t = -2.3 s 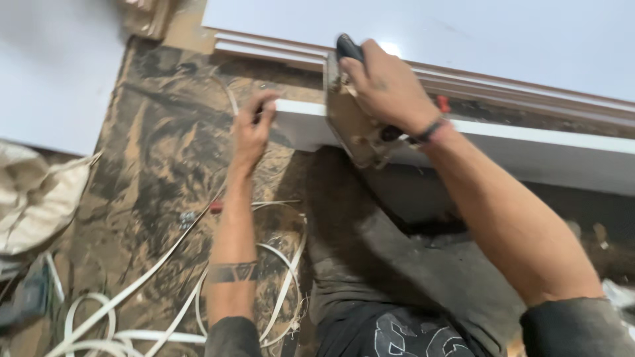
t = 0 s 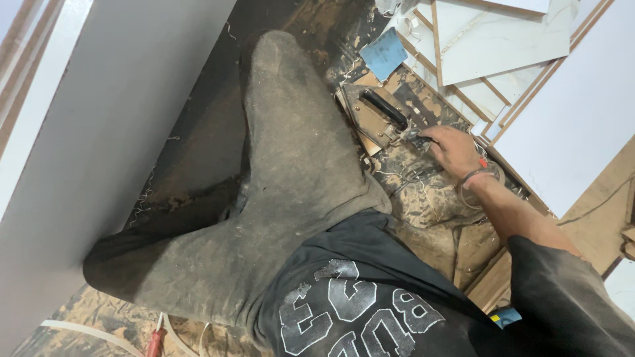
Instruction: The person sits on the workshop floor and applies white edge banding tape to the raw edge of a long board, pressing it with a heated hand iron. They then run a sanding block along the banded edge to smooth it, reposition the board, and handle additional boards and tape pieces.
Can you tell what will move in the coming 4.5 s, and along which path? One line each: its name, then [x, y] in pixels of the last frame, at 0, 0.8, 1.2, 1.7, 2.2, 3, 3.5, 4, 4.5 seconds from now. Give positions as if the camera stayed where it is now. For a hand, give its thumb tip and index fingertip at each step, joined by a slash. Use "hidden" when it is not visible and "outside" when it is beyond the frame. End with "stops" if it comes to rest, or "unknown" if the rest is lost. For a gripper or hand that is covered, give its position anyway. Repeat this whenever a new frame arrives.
long white laminated board: hidden [112, 127] [153, 59] [116, 34] [98, 58] [111, 40] outside [144, 28] [118, 63]
hand plane with black handle: [379, 114] [382, 110] [379, 99] stops
right hand: [431, 145]/[421, 135] [430, 136]/[419, 126] [377, 49]/[364, 44] outside outside outside outside outside [153, 16]/outside

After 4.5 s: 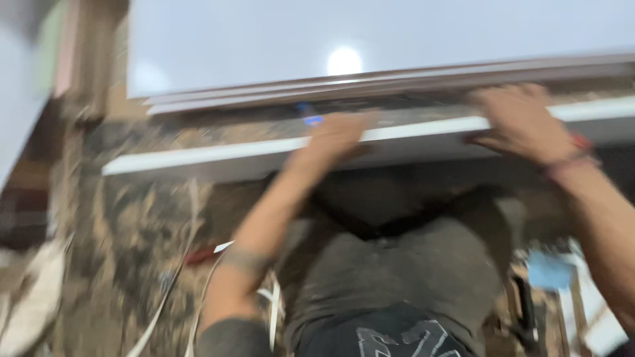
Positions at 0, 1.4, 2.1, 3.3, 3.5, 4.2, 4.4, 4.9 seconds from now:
long white laminated board: [427, 141] [432, 144] [437, 146] [426, 147] [427, 147] [419, 148] [412, 147] [414, 149]
flat black slotted blade: hidden hidden hidden [633, 152] [626, 136] [602, 80] [522, 79] [520, 80]
left hand: [364, 145]/[370, 111] [323, 151]/[318, 131] [346, 157]/[340, 134] [375, 153]/[372, 127] [376, 154]/[372, 128] [377, 157]/[369, 138] [372, 157]/[366, 134] [335, 160]/[307, 149]
right hand: [468, 142]/[477, 99] [568, 310]/[563, 309] [537, 355]/[555, 356] [627, 151]/[624, 145] [623, 112]/[592, 110] [539, 111]/[517, 115] [480, 120]/[463, 121] [587, 107]/[555, 105]

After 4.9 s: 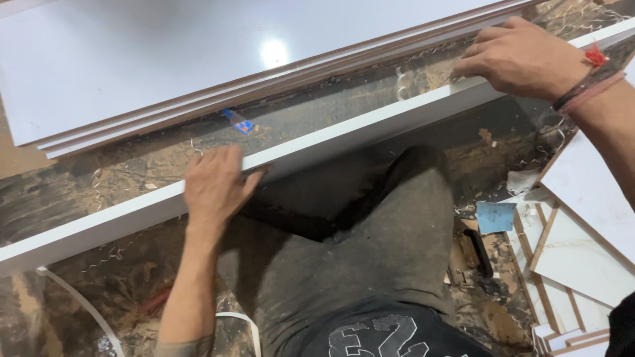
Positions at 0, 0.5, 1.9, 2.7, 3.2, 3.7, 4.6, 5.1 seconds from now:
long white laminated board: [342, 139] [349, 141] [379, 119] [330, 142] [275, 162] [293, 151] [347, 127] [346, 119]
flat black slotted blade: [419, 53] [417, 55] [531, 15] [336, 69] [129, 135] [96, 138] [340, 186] [400, 198]
left hand: [267, 169]/[234, 165] [298, 162]/[268, 151] [305, 146]/[275, 140] [109, 216]/[3, 230] [118, 209]/[47, 220] [118, 211]/[53, 218] [260, 152]/[235, 147] [263, 148]/[240, 142]
right hand: [482, 65]/[457, 68] [376, 103]/[363, 109] [489, 56]/[461, 62] [304, 113]/[290, 123] [99, 177]/[97, 180] [64, 155]/[47, 151] [419, 173]/[423, 167] [366, 208]/[367, 201]

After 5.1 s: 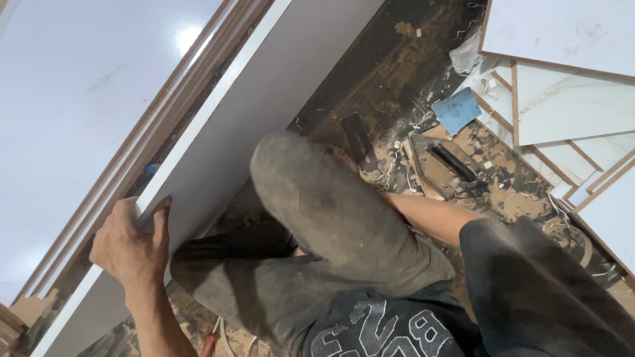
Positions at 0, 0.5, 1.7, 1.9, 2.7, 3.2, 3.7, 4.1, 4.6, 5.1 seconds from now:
long white laminated board: [233, 114] [224, 132] [233, 138] [218, 146] [218, 150] [224, 162] [216, 165] [219, 162] [229, 157] [235, 148]
blue sandpaper piece: [456, 111] [456, 111] [440, 109] [437, 109] [80, 207] [179, 188] [181, 174] [207, 162] [106, 295] outside
left hand: [166, 201]/[139, 212] [168, 205]/[141, 214] [180, 210]/[151, 218] [180, 212]/[150, 203] [154, 195]/[132, 159] [194, 177]/[193, 158] [202, 181]/[185, 176] [215, 170]/[205, 163] [182, 208]/[188, 206] [75, 336]/[68, 321]
right hand: [330, 171]/[329, 163] [316, 210]/[312, 204] [432, 103]/[421, 90] [441, 88]/[432, 80] [213, 149]/[208, 106] [230, 153]/[224, 113] [218, 163]/[224, 127] [220, 157]/[225, 125] [239, 136]/[247, 109] [242, 130]/[256, 97]

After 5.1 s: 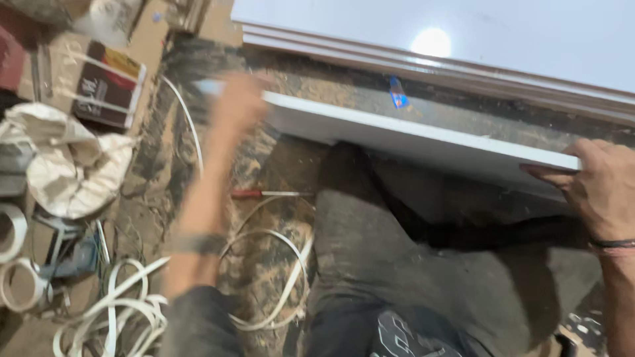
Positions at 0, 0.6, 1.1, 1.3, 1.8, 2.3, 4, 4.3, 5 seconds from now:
long white laminated board: [496, 164] [495, 163] [496, 162] [497, 161] [497, 159] [494, 159] [499, 150] [492, 153] [491, 161]
blue sandpaper piece: [212, 88] hidden hidden hidden [200, 81] hidden [373, 105] [325, 96] [406, 121]
left hand: [282, 102]/[288, 90] [302, 108]/[308, 99] [302, 103]/[304, 96] [350, 121]/[351, 115] [272, 92]/[272, 84] [419, 131]/[414, 120] [430, 113]/[430, 77] [363, 91]/[366, 64] [457, 143]/[452, 128]
right hand: [527, 167]/[574, 170] [528, 168]/[569, 163] [525, 167]/[574, 160] [522, 167]/[571, 165] [522, 165]/[571, 158] [530, 168]/[577, 160] [518, 159]/[579, 156] [520, 158]/[577, 160] outside

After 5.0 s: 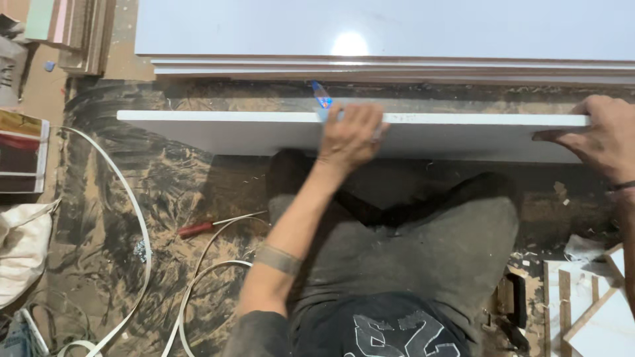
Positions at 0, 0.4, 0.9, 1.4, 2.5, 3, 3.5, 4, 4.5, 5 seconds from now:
long white laminated board: [417, 136] [355, 136] [288, 124] [280, 124] [282, 132] [286, 137] [289, 132] [281, 126] [293, 121] [277, 122]
blue sandpaper piece: [332, 116] [293, 115] [222, 89] [115, 97] hidden [348, 121] [339, 118] [201, 99] [170, 95] [320, 103]
left hand: [382, 126]/[374, 113] [348, 128]/[343, 101] [278, 81]/[269, 50] [148, 70]/[149, 53] [243, 112]/[256, 103] [380, 140]/[379, 130] [377, 134]/[373, 124] [259, 95]/[260, 71] [229, 90]/[227, 68] [357, 119]/[358, 94]
right hand: [536, 136]/[569, 121] [410, 143]/[442, 125] [419, 134]/[449, 113] [411, 137]/[447, 121] [413, 148]/[451, 138] [413, 149]/[445, 140] [417, 145]/[445, 134] [506, 152]/[547, 146] [420, 140]/[457, 126] [500, 148]/[530, 130]

